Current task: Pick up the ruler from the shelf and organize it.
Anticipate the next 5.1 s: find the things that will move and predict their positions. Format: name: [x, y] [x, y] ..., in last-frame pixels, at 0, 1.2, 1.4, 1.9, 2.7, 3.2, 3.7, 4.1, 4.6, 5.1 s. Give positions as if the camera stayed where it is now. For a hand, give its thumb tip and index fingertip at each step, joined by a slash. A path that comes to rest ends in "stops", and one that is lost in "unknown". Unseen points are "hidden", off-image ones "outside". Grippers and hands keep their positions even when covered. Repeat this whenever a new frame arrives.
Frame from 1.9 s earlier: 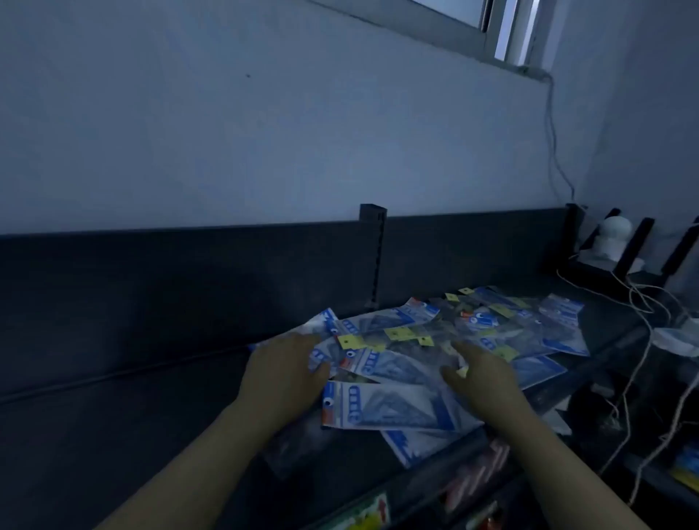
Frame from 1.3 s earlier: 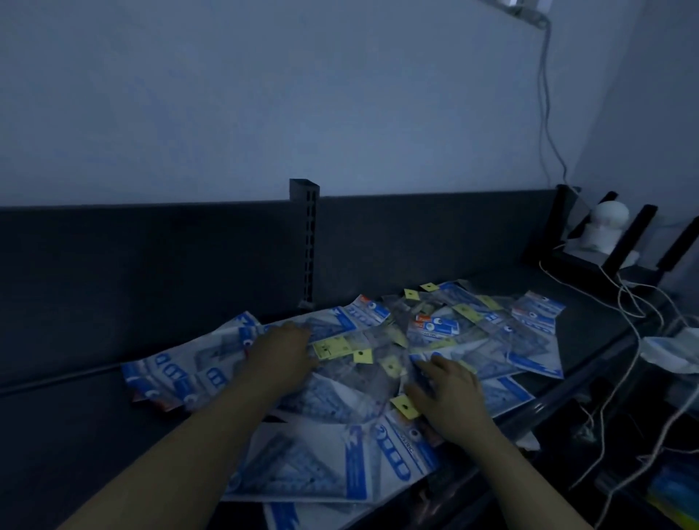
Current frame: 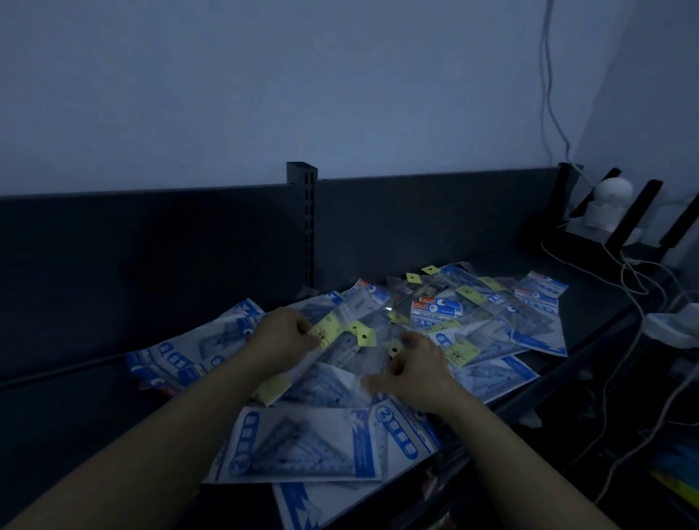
bunch of clear rulers with yellow tags: [315, 341] [367, 311] [359, 305] [275, 327] hidden hidden hidden hidden hidden hidden
bunch of clear rulers in plain sleeves: [377, 355] [410, 328] [408, 317] [326, 323] hidden hidden hidden hidden hidden hidden
left hand: [315, 336]/[303, 342] [364, 311]/[369, 306] [359, 300]/[364, 300] [280, 328]/[272, 322] unknown
right hand: [360, 380]/[390, 389] [409, 315]/[407, 315] [410, 308]/[409, 305] [325, 311]/[319, 315] unknown

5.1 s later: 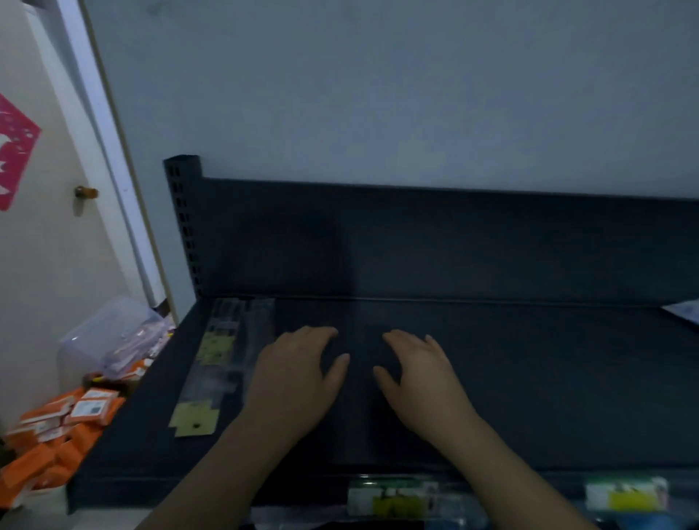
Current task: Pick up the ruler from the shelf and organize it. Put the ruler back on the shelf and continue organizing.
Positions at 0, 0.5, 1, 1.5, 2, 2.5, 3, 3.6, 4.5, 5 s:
pair of blue-and-white set square packs: outside outside outside outside outside outside outside outside [568, 347] [529, 354]
blue-and-white set square pack: outside outside outside outside outside outside outside outside [621, 356] [588, 357]
left hand: [351, 348]/[337, 324] [630, 379]/[606, 346] outside outside outside outside outside outside [643, 348]/[622, 331] [600, 330]/[561, 303]
right hand: [375, 358]/[377, 327] [665, 393]/[663, 352] outside outside outside outside outside outside [646, 307]/[640, 306] [619, 314]/[601, 291]

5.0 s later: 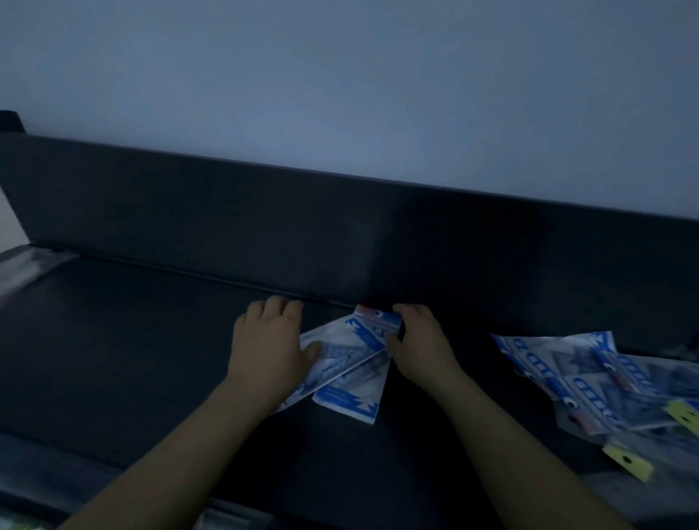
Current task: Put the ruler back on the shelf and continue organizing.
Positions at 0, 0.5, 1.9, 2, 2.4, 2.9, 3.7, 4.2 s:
pair of blue-and-white set square packs: [317, 358] [274, 351] stops
blue-and-white set square pack: [358, 374] [360, 350] stops
bunch of clear rulers with pinkish markings: hidden hidden outside outside outside [638, 417] [627, 370] [664, 353]
left hand: [323, 339]/[301, 301] [523, 351]/[512, 329] outside outside outside [668, 400]/[636, 385] [630, 342]/[629, 343] [675, 328]/[648, 332]
right hand: [390, 329]/[395, 301] [549, 374]/[551, 347] outside outside outside outside outside outside

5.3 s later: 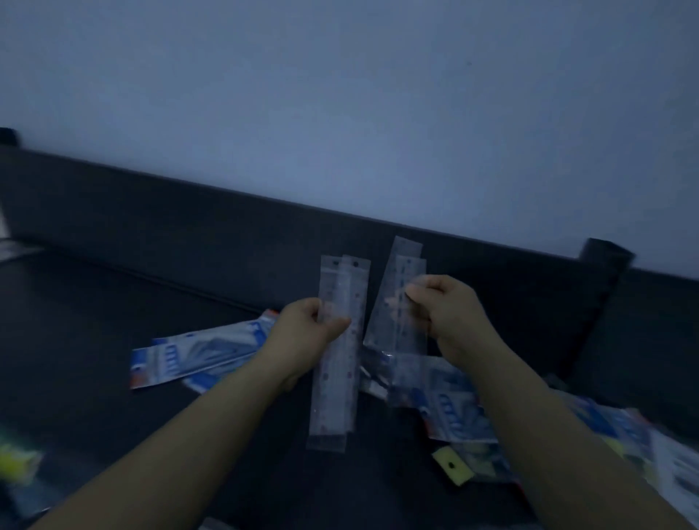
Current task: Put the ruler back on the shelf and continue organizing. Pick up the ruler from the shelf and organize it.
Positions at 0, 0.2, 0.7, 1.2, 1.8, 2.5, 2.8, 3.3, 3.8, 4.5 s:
bunch of clear rulers with pinkish markings: [339, 350] [224, 345] outside outside outside outside outside outside hidden hidden
bunch of clear rulers in plain sleeves: [399, 322] [289, 312] outside outside [10, 276] outside outside outside hidden hidden
left hand: [345, 318]/[344, 322] [235, 311]/[237, 313] outside outside outside outside outside outside/[16, 289] [116, 386]/[155, 358] [392, 448]/[410, 432]
right hand: [408, 289]/[408, 287] [300, 278]/[301, 274] outside outside [30, 247]/[16, 251] outside/[28, 238] outside/[19, 234] [5, 306]/[53, 280] [128, 433]/[194, 393] outside/[482, 522]

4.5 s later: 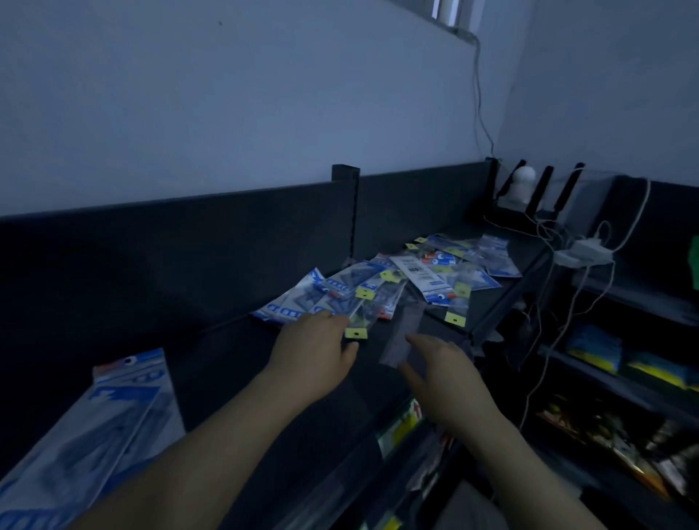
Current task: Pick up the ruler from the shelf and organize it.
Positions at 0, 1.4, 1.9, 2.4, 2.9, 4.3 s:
clear ruler with yellow tag and printed label: [363, 315] [360, 332] [358, 324] [367, 311] [371, 305] [385, 299]
bunch of clear rulers with a yellow label and tag: [402, 333] [402, 333] [413, 336] [422, 328] [427, 315] [423, 294]
left hand: [357, 336]/[350, 325] [374, 336]/[360, 325] [374, 330]/[370, 338] [381, 321]/[371, 328] [390, 317]/[388, 322] [399, 299]/[395, 298]
right hand: [399, 359]/[404, 329] [398, 334]/[404, 308] [398, 328]/[408, 302] [407, 328]/[417, 308] [421, 313]/[423, 321] [414, 309]/[414, 291]

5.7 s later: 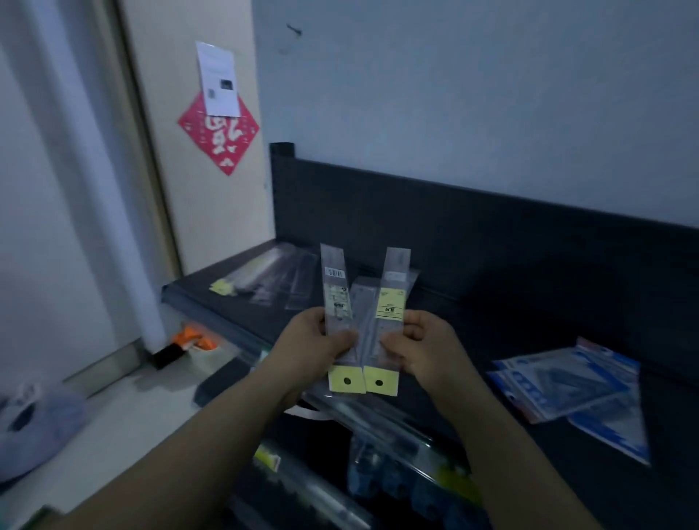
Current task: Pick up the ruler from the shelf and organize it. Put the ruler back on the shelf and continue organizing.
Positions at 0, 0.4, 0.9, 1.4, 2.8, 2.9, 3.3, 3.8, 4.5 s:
clear ruler with yellow tag and printed label: [340, 317] [264, 286] [264, 256] [264, 271] hidden hidden hidden hidden hidden
bunch of clear rulers with a yellow label and tag: [388, 320] [305, 285] [293, 262] [287, 275] hidden hidden hidden hidden hidden
left hand: [353, 333]/[356, 326] [274, 295]/[275, 291] [268, 265]/[269, 259] [264, 261]/[265, 253] outside outside outside outside outside
right hand: [383, 336]/[382, 323] [301, 297]/[299, 290] [291, 271]/[290, 266] [294, 269]/[306, 271] outside outside outside outside outside

